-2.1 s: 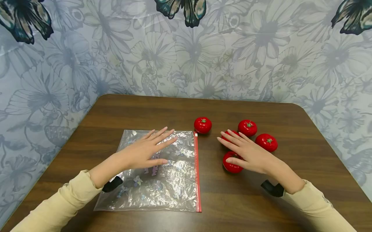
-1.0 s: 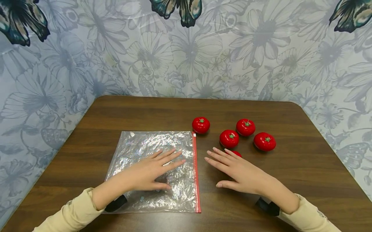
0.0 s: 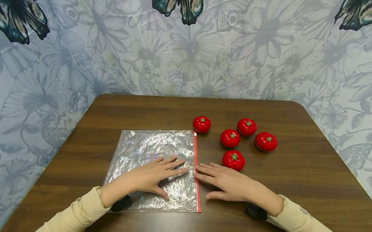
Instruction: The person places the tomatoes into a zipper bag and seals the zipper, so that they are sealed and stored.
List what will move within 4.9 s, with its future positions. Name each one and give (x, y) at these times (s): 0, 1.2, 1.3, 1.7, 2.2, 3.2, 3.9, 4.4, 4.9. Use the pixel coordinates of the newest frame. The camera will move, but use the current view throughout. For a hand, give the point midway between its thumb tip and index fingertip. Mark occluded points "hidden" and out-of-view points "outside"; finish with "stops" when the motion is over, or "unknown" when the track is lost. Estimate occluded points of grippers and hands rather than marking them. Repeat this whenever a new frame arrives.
left hand: (178, 186) (178, 190) (178, 190) (182, 160) (191, 158) (178, 153) stops
right hand: (200, 188) (195, 169) (194, 167) (192, 168) (192, 171) (192, 172) (192, 172) (202, 170) (236, 161)

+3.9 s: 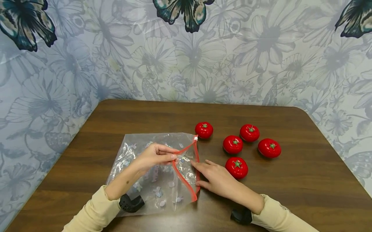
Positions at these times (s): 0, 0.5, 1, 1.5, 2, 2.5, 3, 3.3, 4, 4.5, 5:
red tomato: (237, 168) (237, 168) (237, 168) (237, 168) (236, 167) (228, 166) (202, 165) (192, 165) (189, 168) (187, 168) (173, 167)
right hand: (193, 175) (203, 173) (237, 164) (245, 168) (240, 167) (230, 167) (204, 166) (193, 166) (189, 168) (193, 167) (186, 174)

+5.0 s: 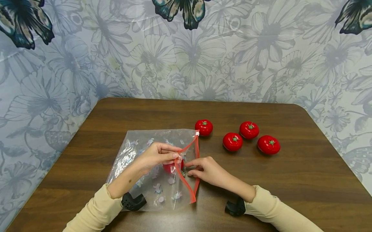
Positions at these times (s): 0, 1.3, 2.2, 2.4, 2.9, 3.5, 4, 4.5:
red tomato: (173, 164) (192, 161) stops
red tomato: (232, 142) (232, 141) (227, 147) (224, 149) (214, 156) (203, 163) (200, 165) (195, 168)
right hand: (186, 172) (233, 142) (227, 147) (223, 150) (213, 157) (202, 165) (199, 166) (202, 167)

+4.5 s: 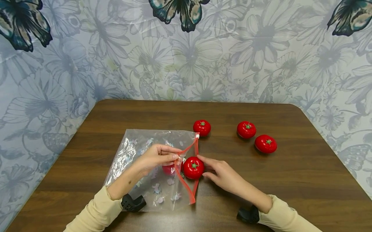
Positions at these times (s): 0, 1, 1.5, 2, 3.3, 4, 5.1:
red tomato: (194, 168) (176, 179) (170, 183) stops
red tomato: (266, 144) (266, 144) (266, 144) (266, 144) (266, 144) (253, 146) (197, 164)
right hand: (200, 167) (186, 176) (191, 174) (226, 151) (268, 145) (255, 147) (198, 164)

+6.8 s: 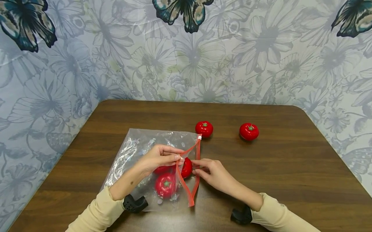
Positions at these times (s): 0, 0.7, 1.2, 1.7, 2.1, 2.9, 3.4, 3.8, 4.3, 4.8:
red tomato: (183, 168) (169, 167) stops
red tomato: (249, 131) (249, 131) (249, 131) (249, 131) (249, 131) (249, 132) (242, 134) (231, 138) (216, 150) (199, 166)
right hand: (192, 168) (184, 172) (211, 153) (246, 129) (254, 126) (252, 131) (245, 133) (233, 139) (216, 152) (200, 166)

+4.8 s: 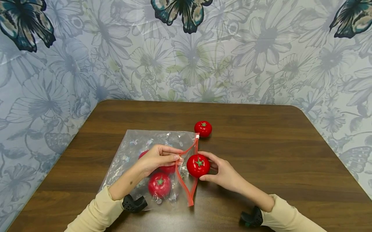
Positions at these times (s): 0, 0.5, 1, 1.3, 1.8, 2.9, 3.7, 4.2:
red tomato: (198, 166) (191, 172) (191, 173) (191, 173) (184, 177) (168, 183) stops
right hand: (199, 166) (191, 172) (197, 171) (202, 173) (195, 180) (183, 182) (203, 149) (210, 129)

